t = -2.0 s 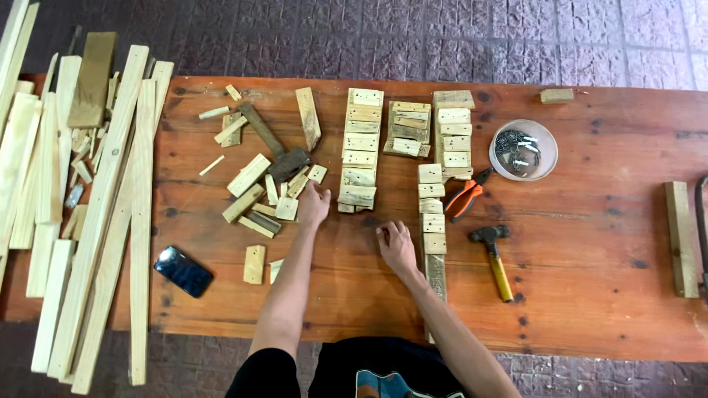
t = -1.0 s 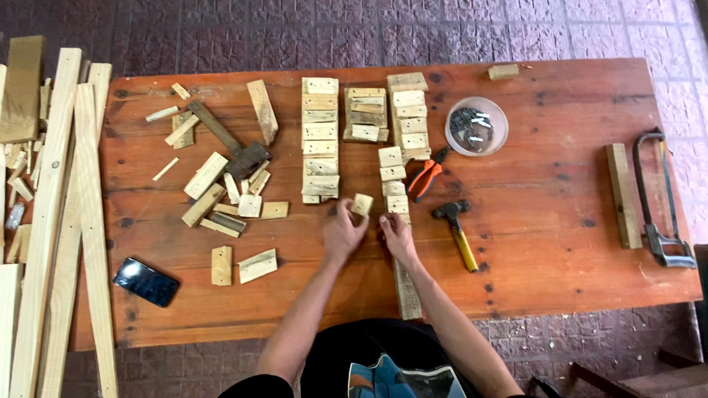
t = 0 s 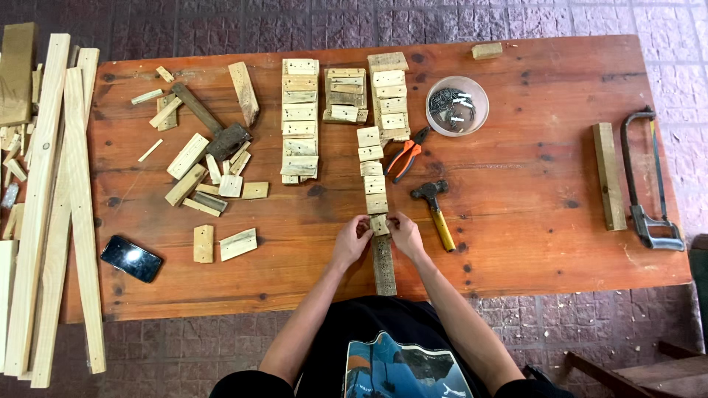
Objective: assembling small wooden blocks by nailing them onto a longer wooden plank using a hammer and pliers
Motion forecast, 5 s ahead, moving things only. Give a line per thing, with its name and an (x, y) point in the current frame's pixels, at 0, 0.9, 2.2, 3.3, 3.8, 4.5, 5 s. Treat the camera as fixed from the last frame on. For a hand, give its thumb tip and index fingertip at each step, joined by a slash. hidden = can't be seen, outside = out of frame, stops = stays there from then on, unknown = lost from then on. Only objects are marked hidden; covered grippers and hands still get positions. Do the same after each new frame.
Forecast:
left hand: (371, 232)/(368, 221) (377, 235)/(369, 222) (376, 235)/(368, 215) (398, 195)/(394, 193) (423, 148)/(420, 148) (430, 138)/(427, 140) (428, 140)/(426, 142)
right hand: (386, 223)/(386, 219) (385, 225)/(387, 218) (386, 224)/(389, 212) (414, 201)/(417, 196) (454, 141)/(457, 140) (443, 124)/(440, 118) (448, 121)/(446, 118)

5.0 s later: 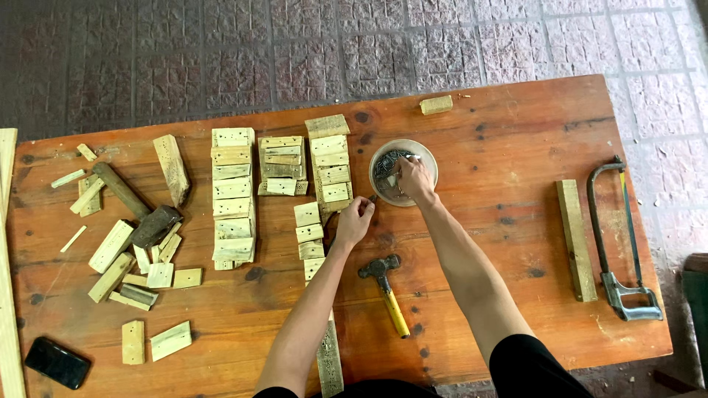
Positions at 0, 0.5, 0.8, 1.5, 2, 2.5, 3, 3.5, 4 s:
small metal nail: hidden hidden hidden hidden hidden hidden (389, 200) (344, 285) (322, 306)
left hand: (372, 206)/(372, 206) (374, 206)/(373, 207) (373, 206)/(374, 207) (374, 207)/(373, 208) (373, 208)/(373, 209) (371, 209)/(372, 212) (366, 225)/(366, 221) (344, 293)/(344, 286) (324, 309)/(322, 304)
right hand: (399, 175)/(397, 172) (402, 172)/(399, 166) (402, 171)/(396, 163) (403, 172)/(402, 168) (400, 168)/(396, 160) (399, 165)/(399, 164) (388, 206)/(390, 202) (353, 288)/(359, 282) (389, 283)/(402, 279)

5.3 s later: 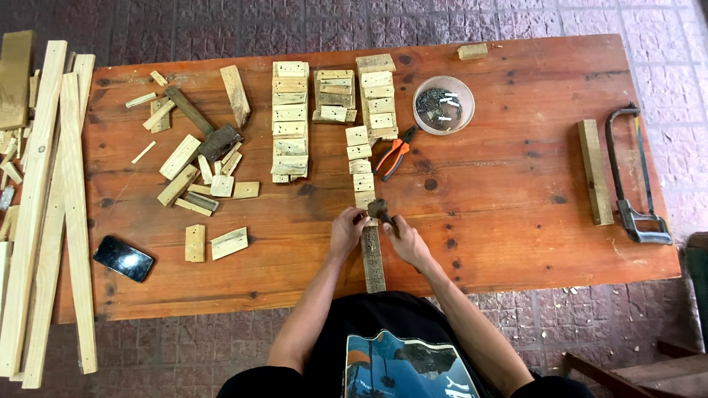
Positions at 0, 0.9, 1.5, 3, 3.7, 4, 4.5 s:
left hand: (369, 221)/(368, 218) (367, 222)/(367, 218) (369, 221)/(368, 218) (369, 226)/(366, 201) stops

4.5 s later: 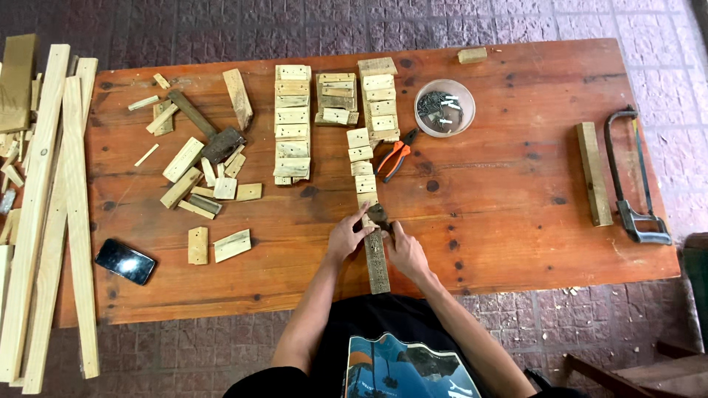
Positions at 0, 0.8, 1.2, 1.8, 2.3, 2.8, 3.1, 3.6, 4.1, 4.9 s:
small tan wooden block: (250, 191) (250, 191) (250, 191) (250, 191) (250, 191) (250, 191) (250, 191) (260, 194) (284, 194) (355, 234)
yellow-handled hammer: (392, 233) (424, 224) (426, 223) (417, 227) stops
left hand: (373, 227)/(367, 203) (371, 220)/(368, 205) (371, 221)/(369, 204) (368, 218)/(364, 200) (347, 215)/(343, 206) (261, 209)/(255, 202) (244, 205)/(233, 195) (256, 204)/(251, 196) (283, 206)/(278, 202) (345, 239)/(343, 231)
right hand: (383, 233)/(389, 233) (419, 231)/(426, 220) (419, 231)/(426, 218) (392, 234)/(397, 225) (378, 228)/(383, 223) (300, 220)/(307, 217) (269, 209)/(274, 198) (280, 210)/(284, 192) (300, 220)/(305, 207) (370, 236)/(371, 228)

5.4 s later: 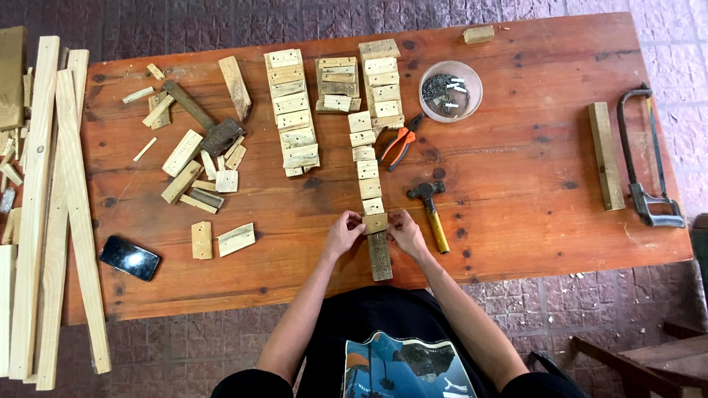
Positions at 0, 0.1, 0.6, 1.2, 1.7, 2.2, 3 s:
left hand: (364, 226)/(360, 218) (363, 222)/(359, 216) (386, 178)/(386, 177) (420, 135)/(420, 136) (422, 135)/(422, 136) (423, 134)/(423, 137) (412, 178)/(411, 173)
right hand: (388, 226)/(389, 216) (390, 222)/(392, 215) (430, 184)/(430, 182) (460, 114)/(459, 112) (460, 100)/(454, 102) (461, 103)/(457, 100) (411, 182)/(408, 182)

